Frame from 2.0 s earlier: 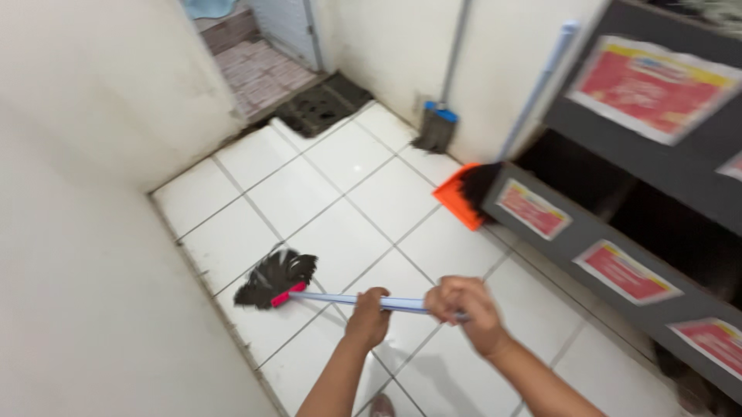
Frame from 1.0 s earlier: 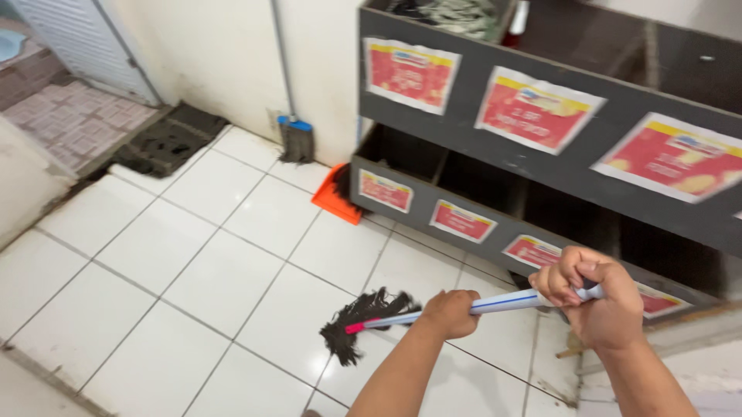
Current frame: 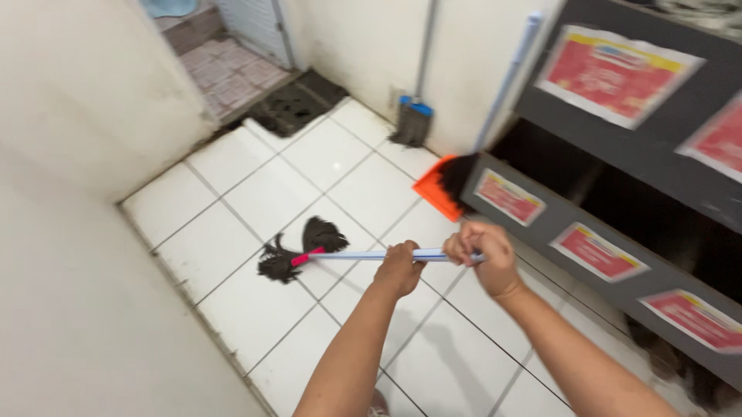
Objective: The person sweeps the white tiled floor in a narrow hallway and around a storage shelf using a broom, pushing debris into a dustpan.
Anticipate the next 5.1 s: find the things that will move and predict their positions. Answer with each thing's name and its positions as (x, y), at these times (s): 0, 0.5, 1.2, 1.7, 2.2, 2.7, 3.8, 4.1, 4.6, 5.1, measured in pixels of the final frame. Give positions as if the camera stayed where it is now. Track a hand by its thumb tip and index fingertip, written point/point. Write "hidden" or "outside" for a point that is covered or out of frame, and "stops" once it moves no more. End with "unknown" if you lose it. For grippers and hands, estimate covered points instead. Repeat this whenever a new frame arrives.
string mop with pink clamp and light blue handle: (357, 256) (595, 382) (436, 335) (246, 310) (290, 312) (586, 412) (344, 312) (270, 272) (272, 284) (205, 176)
left hand: (425, 260)/(416, 253) (729, 407)/(705, 397) (534, 316)/(520, 317) (320, 289)/(321, 293) (356, 312)/(351, 317) outside (402, 335)/(397, 335) (328, 325)/(326, 313) (349, 334)/(342, 317) (246, 209)/(243, 190)
right hand: (477, 239)/(472, 250) outside (646, 263)/(639, 283) (338, 271)/(338, 289) (373, 329)/(382, 337) outside (460, 369)/(436, 374) (331, 345)/(327, 322) (379, 348)/(378, 327) (254, 204)/(256, 196)

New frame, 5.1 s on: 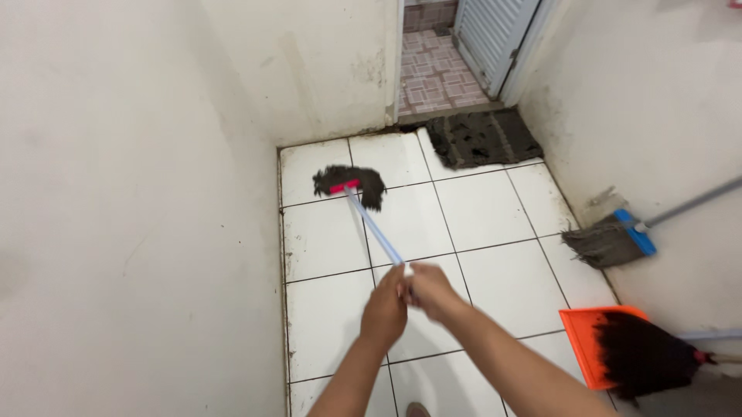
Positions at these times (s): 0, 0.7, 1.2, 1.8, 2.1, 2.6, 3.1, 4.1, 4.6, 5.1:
string mop with pink clamp and light blue handle: (373, 227) (397, 260) (360, 243) (370, 236) (386, 258) (371, 205) (364, 225) (388, 214) (393, 250) (389, 224)
left hand: (398, 290)/(403, 265) (452, 322)/(456, 341) (402, 301)/(418, 319) (392, 278)/(400, 290) (434, 318)/(446, 337) (380, 241)/(387, 252) (379, 284)/(384, 298) (421, 255)/(431, 266) (445, 297)/(439, 304) (430, 287)/(442, 296)
right hand: (405, 282)/(407, 264) (463, 352)/(462, 369) (408, 301)/(405, 313) (398, 281)/(391, 277) (447, 337)/(443, 328) (385, 250)/(377, 247) (382, 302)/(388, 288) (425, 262)/(430, 246) (453, 363)/(454, 351) (434, 281)/(428, 289)

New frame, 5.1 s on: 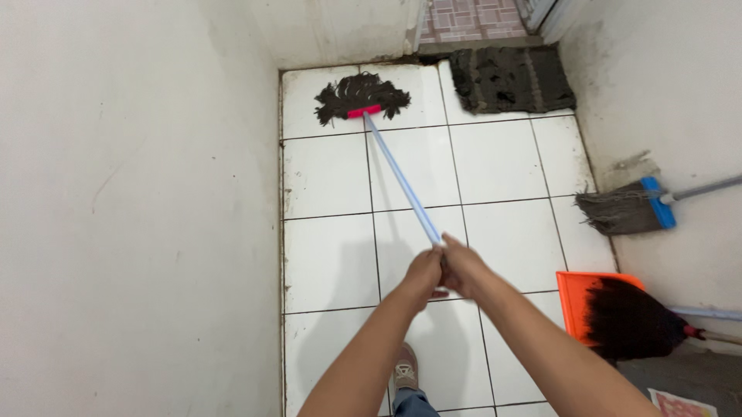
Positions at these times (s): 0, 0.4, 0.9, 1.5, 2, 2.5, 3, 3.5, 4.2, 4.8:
string mop with pink clamp and light blue handle: (398, 173) (417, 284) (421, 274) (504, 337) (576, 251) (577, 303) (650, 211) (647, 223) (517, 221) outside
left hand: (437, 249)/(448, 258) (475, 367)/(469, 380) (458, 371)/(467, 377) outside/(516, 414) (597, 372)/(615, 338) (605, 388)/(603, 378) (679, 289)/(684, 272) (718, 276)/(705, 270) (592, 197)/(555, 209) outside
right hand: (442, 242)/(432, 248) outside/(492, 401) (467, 366)/(462, 349) outside (636, 392)/(625, 373) outside/(674, 415) outside/(738, 308) outside (738, 102)/(724, 161) outside

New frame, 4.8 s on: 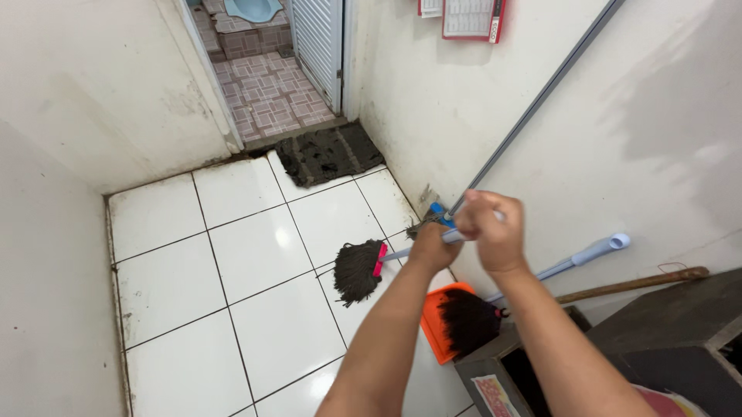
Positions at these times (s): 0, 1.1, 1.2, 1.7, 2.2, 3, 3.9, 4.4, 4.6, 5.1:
string mop with pink clamp and light blue handle: (402, 254) (154, 391) (197, 369) (371, 269) (265, 355) outside outside outside outside outside
left hand: (463, 238)/(455, 244) (234, 344)/(230, 350) (272, 321)/(269, 327) (424, 254)/(423, 262) (358, 283)/(355, 293) (352, 408)/outside outside outside outside outside
right hand: (472, 190)/(480, 225) (204, 331)/(205, 345) (261, 291)/(254, 298) (393, 211)/(417, 243) (341, 207)/(372, 242) outside outside outside outside outside

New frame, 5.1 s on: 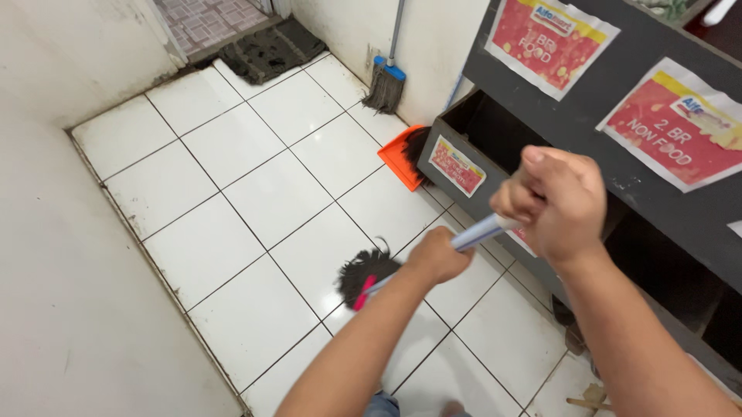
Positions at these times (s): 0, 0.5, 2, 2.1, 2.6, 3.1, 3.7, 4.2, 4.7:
string mop with pink clamp and light blue handle: (388, 279) (383, 352) (340, 345) (372, 353) outside (601, 411) (510, 316) outside outside
left hand: (469, 251)/(456, 254) (442, 324)/(430, 330) (409, 358)/(392, 358) (441, 371)/(422, 370) outside outside (525, 355)/(532, 345) outside outside
right hand: (534, 152)/(543, 198) (534, 295)/(543, 328) (494, 362)/(488, 378) (547, 390)/(539, 409) outside outside outside outside outside

